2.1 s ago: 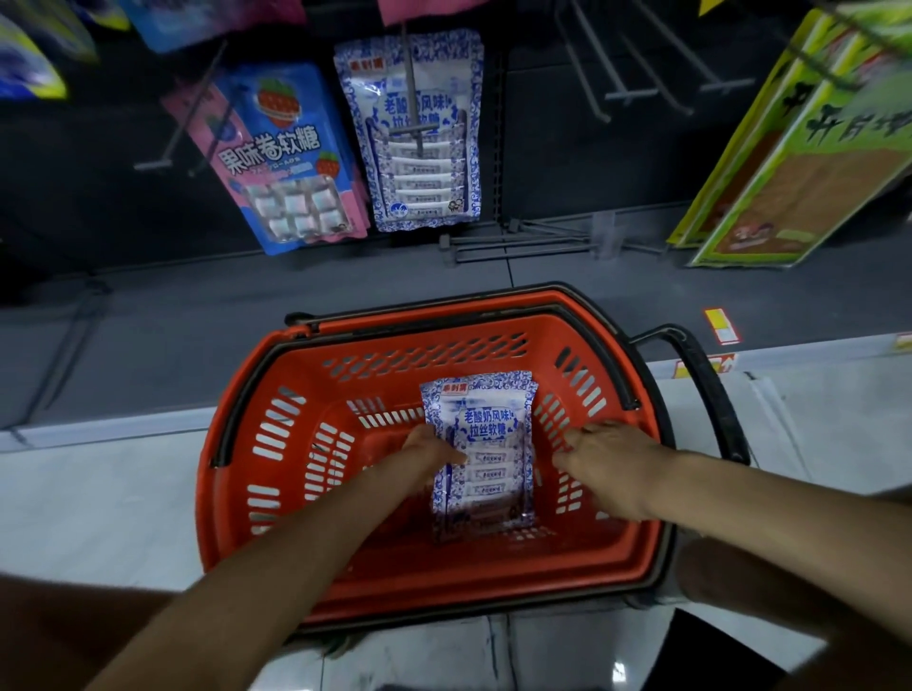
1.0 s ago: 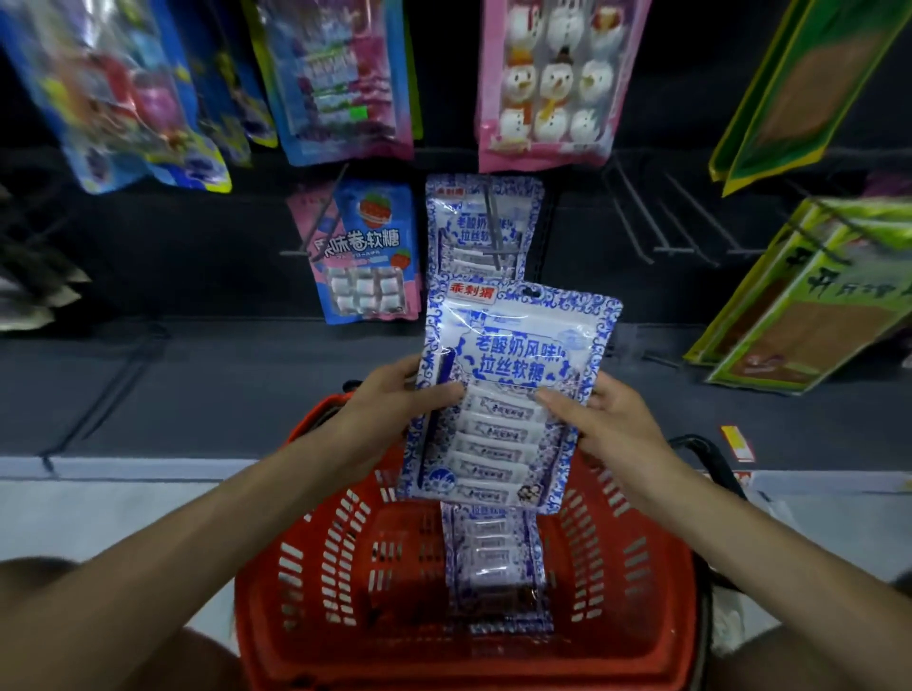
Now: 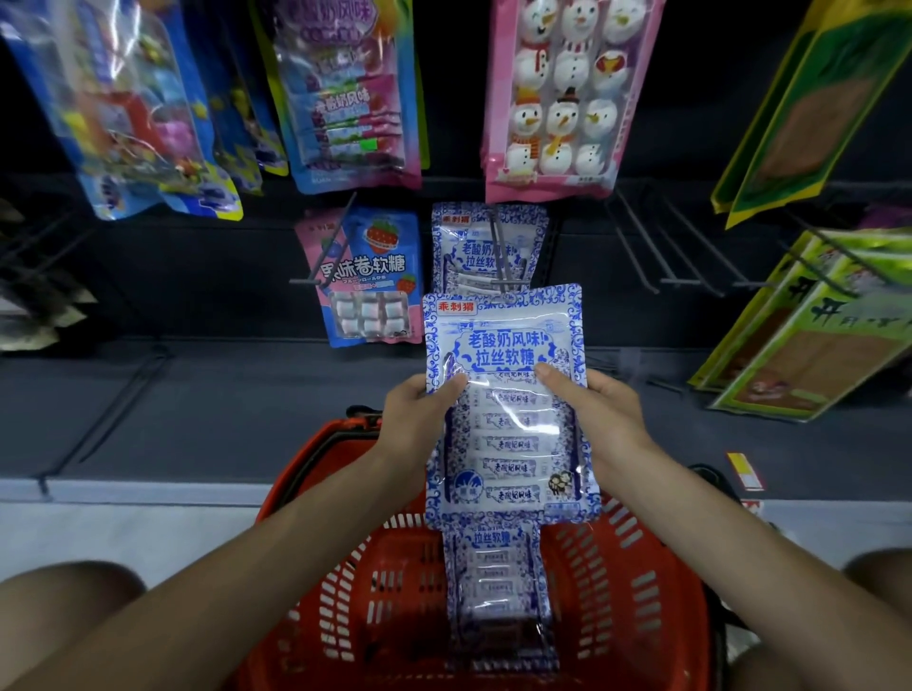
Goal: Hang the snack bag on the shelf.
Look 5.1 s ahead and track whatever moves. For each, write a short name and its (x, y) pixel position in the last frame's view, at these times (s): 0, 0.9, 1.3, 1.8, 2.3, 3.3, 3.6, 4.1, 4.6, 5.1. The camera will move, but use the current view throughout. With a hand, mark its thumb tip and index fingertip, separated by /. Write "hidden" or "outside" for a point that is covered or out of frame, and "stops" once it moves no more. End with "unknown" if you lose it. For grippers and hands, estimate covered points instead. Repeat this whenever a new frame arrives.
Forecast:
blue and white candy bag: (509, 405) (504, 371) (496, 325) (494, 295) (490, 282) stops
left hand: (462, 377)/(469, 381) (461, 324)/(445, 334) (445, 299)/(426, 287) (457, 287)/(427, 270) (458, 275)/(428, 264) (449, 259)/(422, 237) (452, 265)/(427, 248) (447, 260)/(427, 240) (446, 266)/(423, 246) (483, 351)/(475, 307)
right hand: (534, 366)/(544, 377) (521, 322)/(554, 337) (505, 290)/(528, 310) (509, 271)/(531, 285) (511, 275)/(518, 286) (529, 230)/(548, 236) (538, 220)/(548, 224) (533, 231)/(547, 235) (525, 249)/(558, 243) (515, 346)/(543, 297)

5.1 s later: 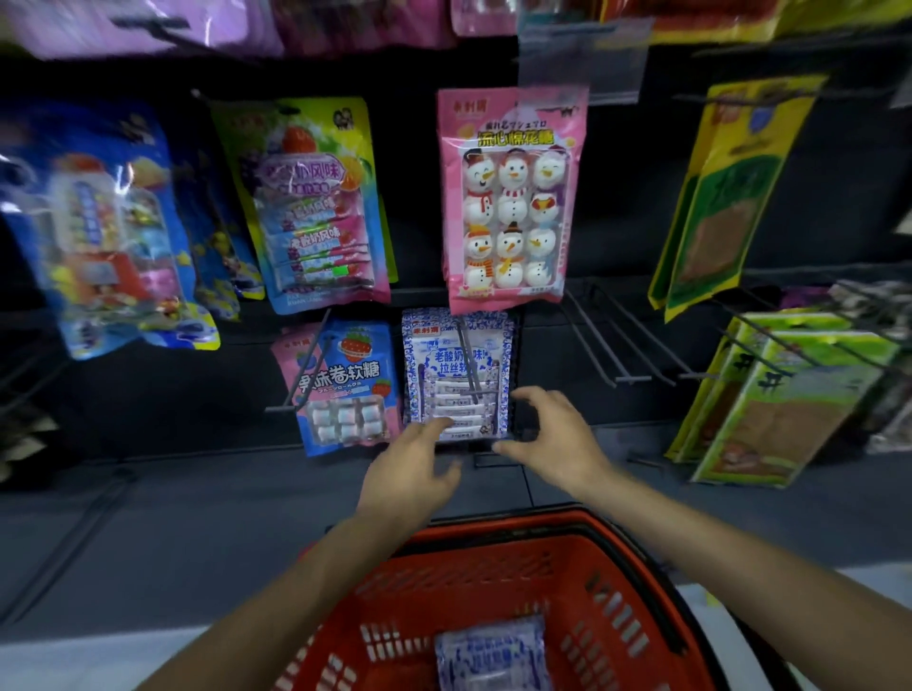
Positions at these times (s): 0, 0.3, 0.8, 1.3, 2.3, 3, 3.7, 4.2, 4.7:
blue and white candy bag: (493, 661) (493, 661) (493, 661) outside (516, 615) (508, 555) (489, 525) (494, 510) (494, 508)
left hand: (460, 456)/(449, 411) (480, 574)/(470, 506) outside/(473, 658) (481, 669)/(462, 679) (515, 600)/(467, 610) (461, 484)/(468, 482) (448, 396)/(414, 419) (446, 394)/(424, 415) (451, 380)/(406, 405)
right hand: (491, 447)/(512, 395) (526, 599)/(527, 476) outside/(582, 679) outside outside (553, 456)/(549, 442) (501, 419)/(501, 420) (504, 412)/(504, 414) (502, 463)/(510, 467)

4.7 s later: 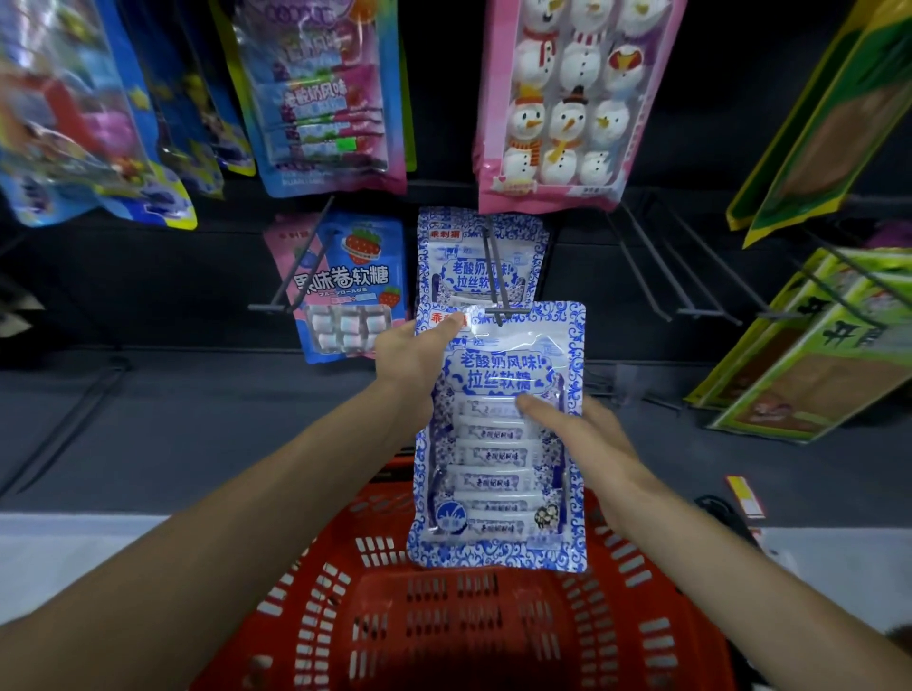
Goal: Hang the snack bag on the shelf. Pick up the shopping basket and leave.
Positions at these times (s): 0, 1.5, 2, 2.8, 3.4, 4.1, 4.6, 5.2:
blue and white candy bag: (499, 435) (484, 325) (479, 310) stops
red plastic shopping basket: (463, 598) (463, 598) (463, 598) (463, 598) (463, 598) (463, 598) (463, 598) (463, 640)
left hand: (474, 295)/(417, 320) (456, 325)/(418, 299) (437, 301)/(413, 278) (438, 280)/(413, 234) (435, 334)/(423, 277) (387, 613)/(365, 432) (306, 672)/(262, 526) (270, 598)/(228, 532)
right hand: (523, 396)/(531, 400) (504, 301)/(532, 312) (510, 285)/(537, 285) (524, 288)/(532, 247) (514, 331)/(542, 278) (564, 590)/(600, 421) (603, 609)/(662, 479) (643, 582)/(689, 550)

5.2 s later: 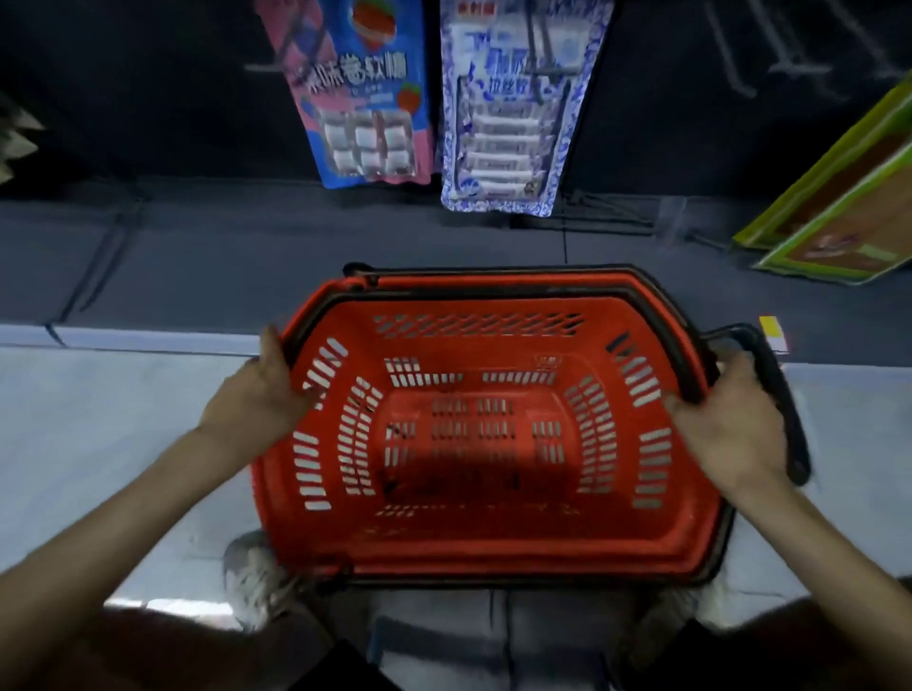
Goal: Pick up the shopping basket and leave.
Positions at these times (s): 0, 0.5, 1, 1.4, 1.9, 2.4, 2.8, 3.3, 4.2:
red plastic shopping basket: (484, 430) (468, 475) (280, 501) outside hidden hidden hidden hidden hidden
left hand: (314, 392)/(269, 337) (264, 368)/(226, 384) outside unknown
right hand: (657, 390)/(710, 366) (617, 379)/(657, 379) (187, 108)/(318, 72) unknown

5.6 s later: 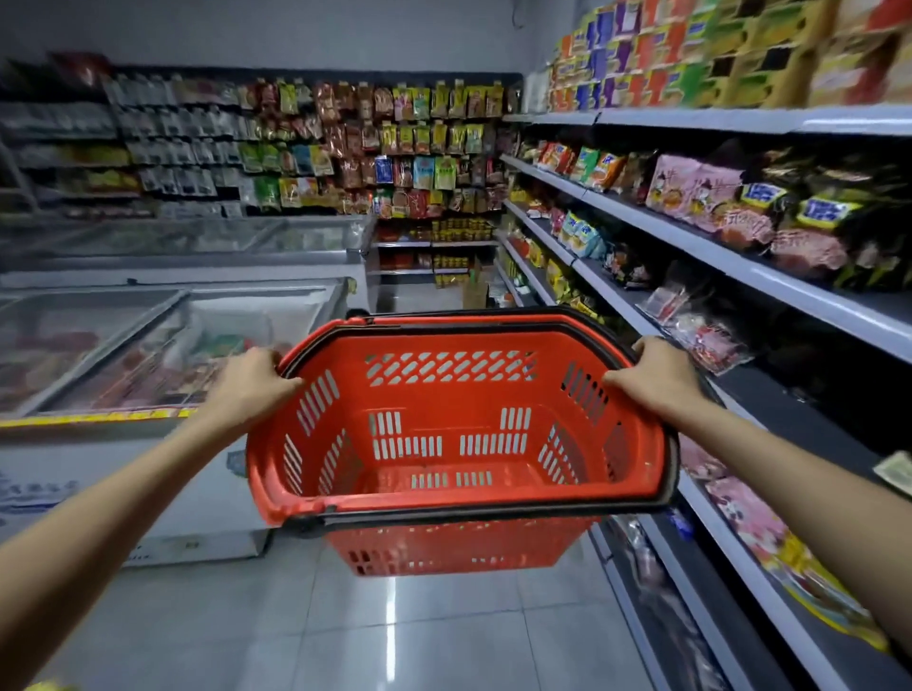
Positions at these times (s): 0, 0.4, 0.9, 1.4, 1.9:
red plastic shopping basket: (456, 445) (459, 371) (469, 410) (458, 470) (456, 510)
left hand: (303, 384)/(296, 382) (360, 340)/(345, 342) (394, 395)/(374, 406) (401, 468)/(397, 469) (404, 507)/(390, 510)
right hand: (598, 377)/(628, 366) (554, 335)/(571, 332) (532, 385)/(542, 382) (508, 460)/(519, 458) (507, 504)/(510, 498)

